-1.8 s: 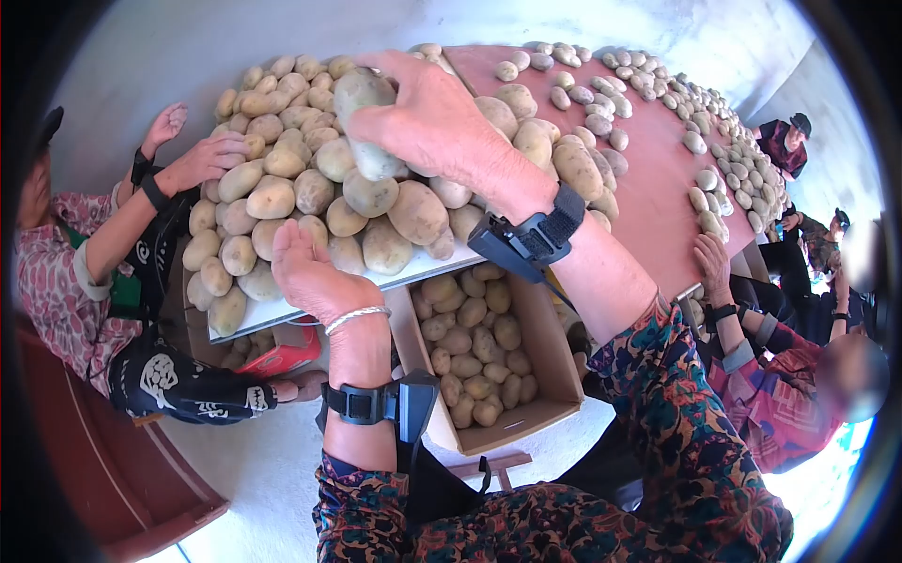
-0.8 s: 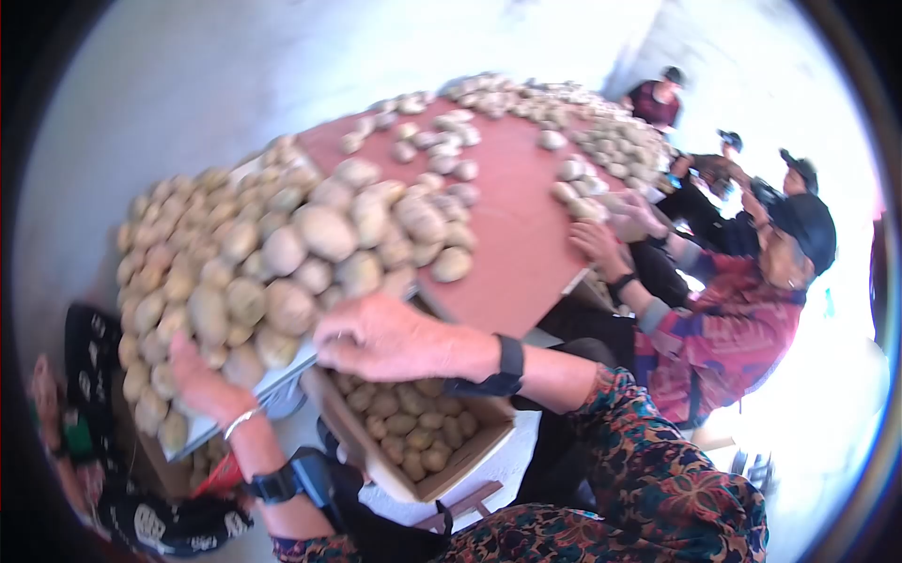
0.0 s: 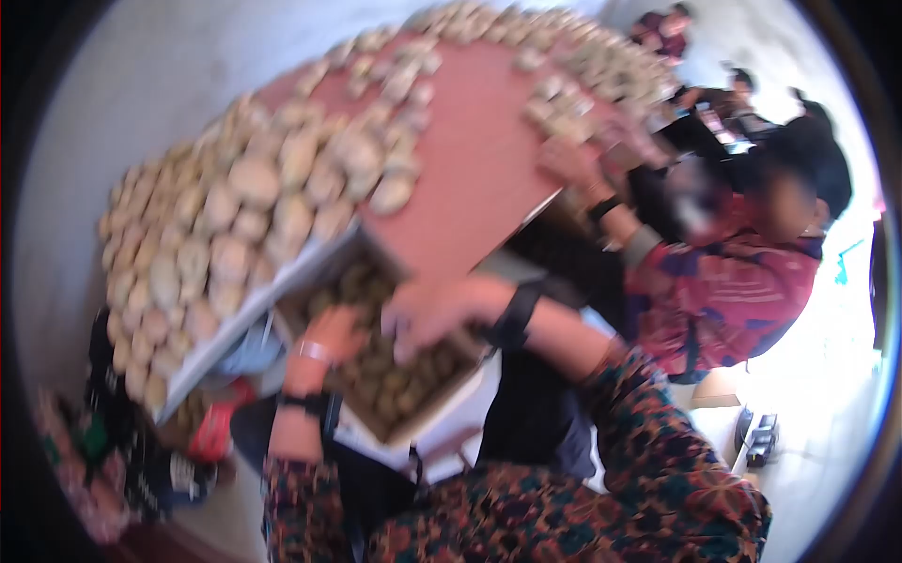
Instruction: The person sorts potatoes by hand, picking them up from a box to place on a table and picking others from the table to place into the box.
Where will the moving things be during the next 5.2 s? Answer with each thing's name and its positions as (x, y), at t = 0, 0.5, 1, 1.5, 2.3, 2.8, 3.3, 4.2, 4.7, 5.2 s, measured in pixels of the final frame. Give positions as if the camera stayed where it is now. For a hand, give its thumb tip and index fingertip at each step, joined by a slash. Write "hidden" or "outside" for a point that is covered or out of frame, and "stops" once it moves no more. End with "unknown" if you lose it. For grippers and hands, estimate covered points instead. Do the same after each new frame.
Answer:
round pale potato: hidden hidden hidden hidden (352, 304) (243, 248) (179, 224) stops
left hand: (364, 337)/(362, 316) (350, 356)/(345, 346) (538, 245)/(529, 232) (487, 294)/(476, 285) (355, 283)/(362, 281) (244, 221)/(228, 228) (169, 203)/(156, 211) (354, 351)/(354, 342) (386, 286)/(375, 298) (384, 286)/(368, 299)
right hand: (405, 358)/(396, 335) (366, 224)/(352, 240) (375, 233)/(369, 247) (393, 233)/(382, 247) (401, 202)/(391, 209) (349, 274)/(336, 235) (362, 298)/(349, 265) (454, 155)/(429, 158) (475, 158)/(441, 167) (471, 176)/(445, 181)

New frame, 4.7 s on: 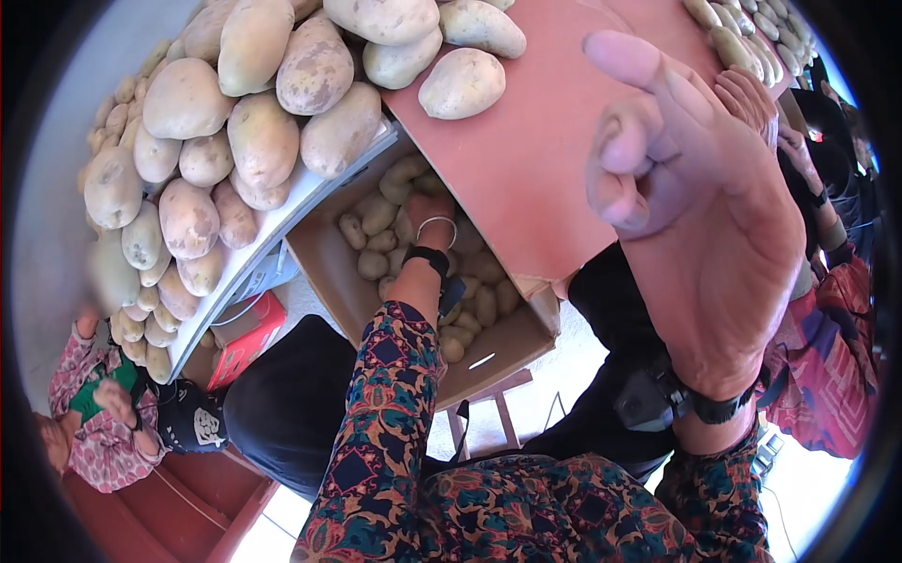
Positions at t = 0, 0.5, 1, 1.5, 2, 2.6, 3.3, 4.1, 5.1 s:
yellow oval potato: hidden hidden hidden hidden (458, 259) (405, 195) (507, 116) (527, 41) outside
left hand: (443, 188)/(427, 200) (440, 188)/(418, 202) (442, 197)/(428, 212) (456, 179)/(446, 192) (468, 237)/(462, 246) (426, 224)/(413, 159) (430, 147)/(442, 103) (421, 106)/(379, 55) (428, 108)/(374, 47)
right hand: (736, 96)/(597, 58) (689, 123)/(598, 92) (664, 118)/(571, 99) (645, 112)/(563, 93) (635, 70)/(577, 52) (588, 61)/(564, 43) (514, 180)/(538, 80) (514, 77)/(565, 15) outside

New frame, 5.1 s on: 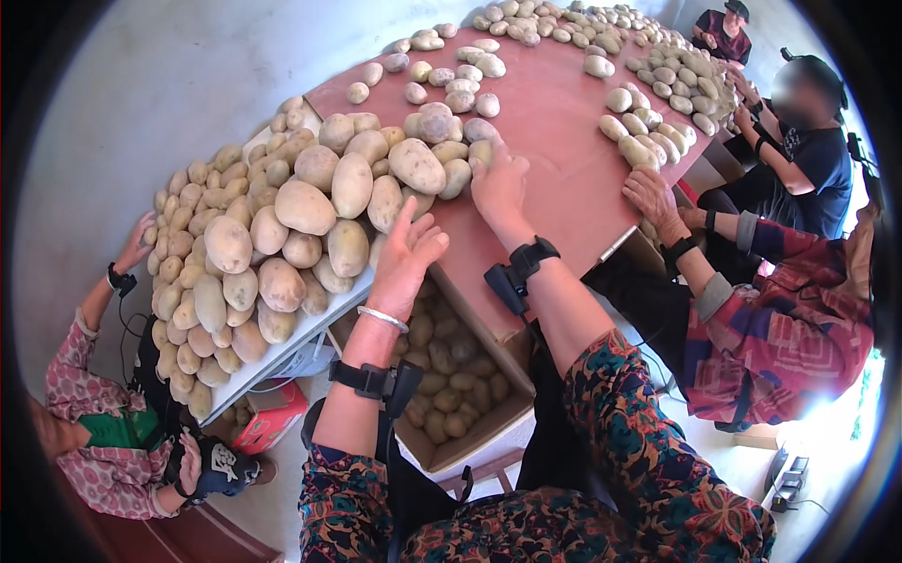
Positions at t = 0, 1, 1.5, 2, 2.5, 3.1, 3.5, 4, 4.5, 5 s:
yellow oval potato: (483, 155) (503, 205) (492, 239) (441, 232) stops
left hand: (443, 236)/(413, 202) (433, 241)/(421, 221) (428, 255)/(417, 240) (425, 270)/(408, 249) (408, 269)/(393, 244) (361, 287)/(368, 288) (343, 296)/(351, 293) (327, 295)/(337, 291) (311, 299)/(320, 307) (313, 294)/(321, 295)
right hand: (475, 161)/(497, 140) (514, 194)/(521, 193) (479, 241)/(504, 216) (454, 252)/(470, 221) (443, 251)/(468, 221) (397, 298)/(408, 293) (433, 407)/(438, 394) (415, 422)/(406, 401) (440, 439)/(452, 420) (457, 426)/(462, 412)

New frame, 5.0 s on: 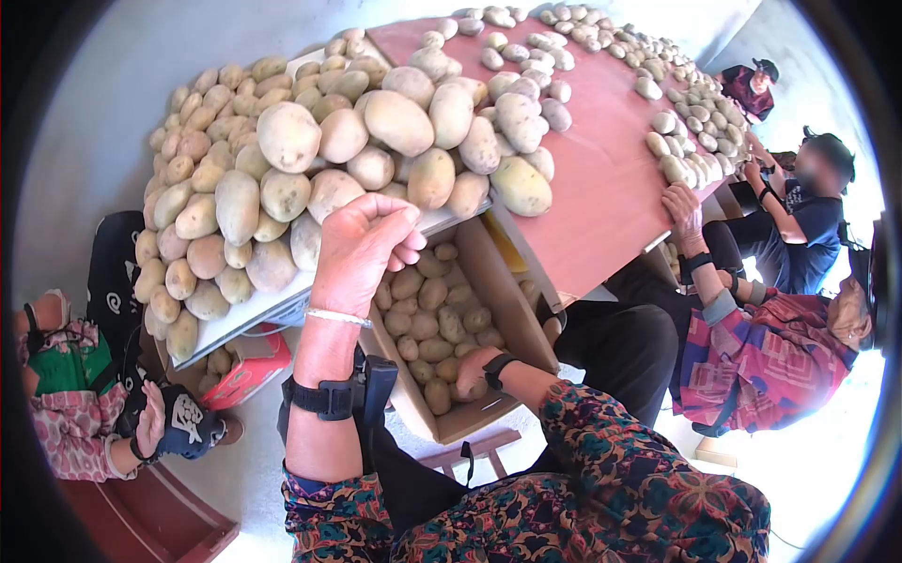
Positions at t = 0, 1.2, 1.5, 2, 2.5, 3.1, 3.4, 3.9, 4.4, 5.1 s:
cream oblong potato: hidden hidden hidden hidden hidden hidden hidden hidden (437, 309) (421, 288)
left hand: (413, 209)/(413, 215) (418, 204)/(419, 211) (424, 204)/(423, 212) (446, 209)/(445, 215) (424, 216)/(425, 218) (390, 229)/(396, 222) (393, 227)/(397, 234) (397, 226)/(403, 231) (426, 334)/(423, 294) (409, 307)/(402, 279)
right hand: (471, 396)/(472, 382) (491, 98)/(497, 71) (505, 83)/(502, 76) (527, 253)/(523, 247) (497, 400)/(496, 384) (489, 367)/(488, 354) (434, 387)/(439, 375) (441, 402)/(441, 390) (438, 288)/(424, 304) (464, 323)/(464, 318)

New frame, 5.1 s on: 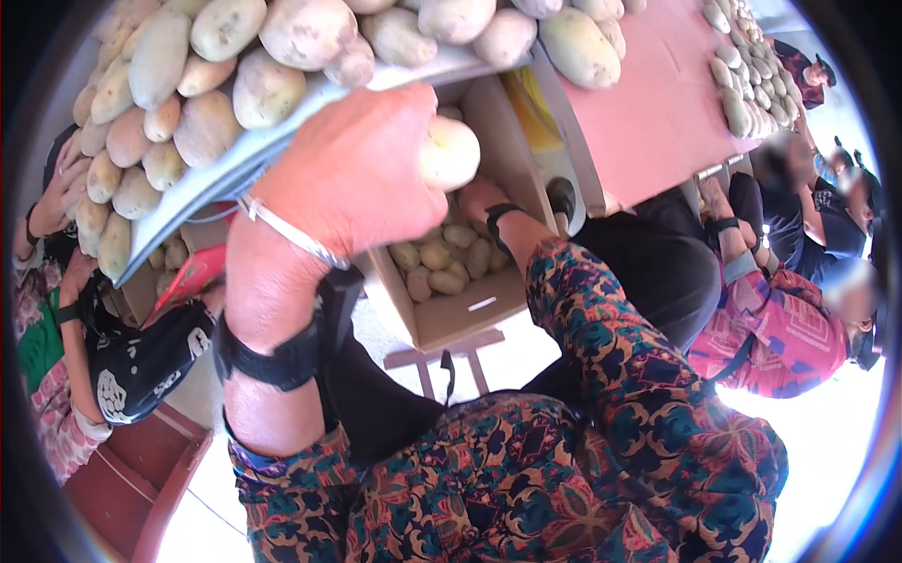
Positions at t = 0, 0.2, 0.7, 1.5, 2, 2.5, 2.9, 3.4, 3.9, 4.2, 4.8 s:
cream oblong potato: (445, 153) (446, 161) (445, 137) (444, 122) (460, 9) hidden outside stops
greenish speckled potato: hidden hidden (489, 209) outside outside stops
left hand: (423, 182)/(415, 137) (425, 178)/(411, 143) (447, 175)/(425, 113) (445, 159)/(424, 94) (525, 41)/outside unknown
right hand: (464, 203)/(464, 197) (463, 204)/(462, 195) (511, 236)/(480, 203) outside outside unknown

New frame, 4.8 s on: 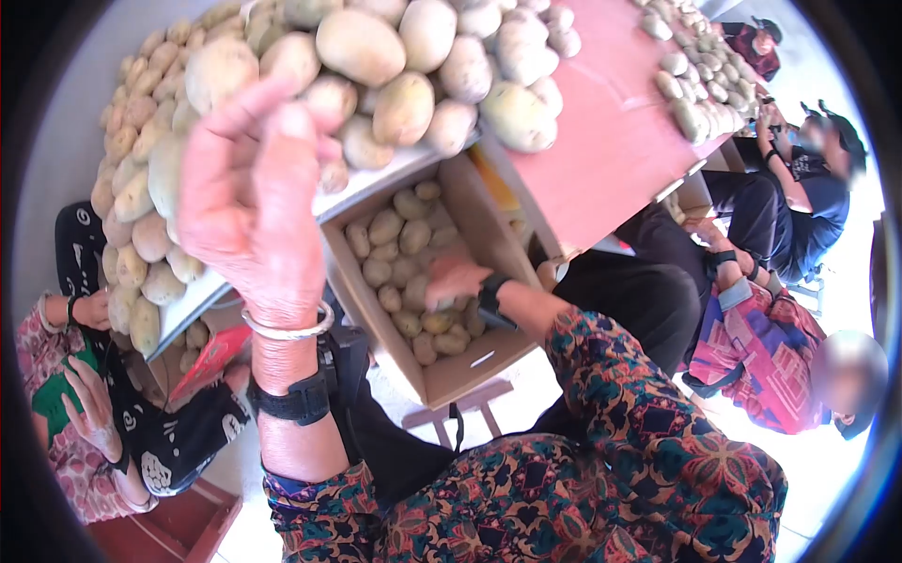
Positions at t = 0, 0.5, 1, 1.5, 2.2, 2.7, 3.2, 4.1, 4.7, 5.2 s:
pale greenish oval potato: hidden (429, 208) outside (245, 35) stops
left hand: (291, 110)/(280, 80) (176, 165)/(172, 135) (186, 162)/(167, 134) (206, 163)/(177, 127) (485, 276)/(472, 244) (458, 257)/(455, 225) (404, 266)/(399, 251) (404, 272)/(400, 267) (422, 266)/(413, 255) (420, 284)/(400, 277)
right hand: (433, 306)/(441, 293) (466, 258)/(425, 182) (266, 14)/outside outside (477, 367)/(452, 335) (505, 376)/(461, 337) (620, 323)/(550, 292) (697, 196)/(634, 202) (694, 191)/(653, 201) (681, 242)/(629, 253)

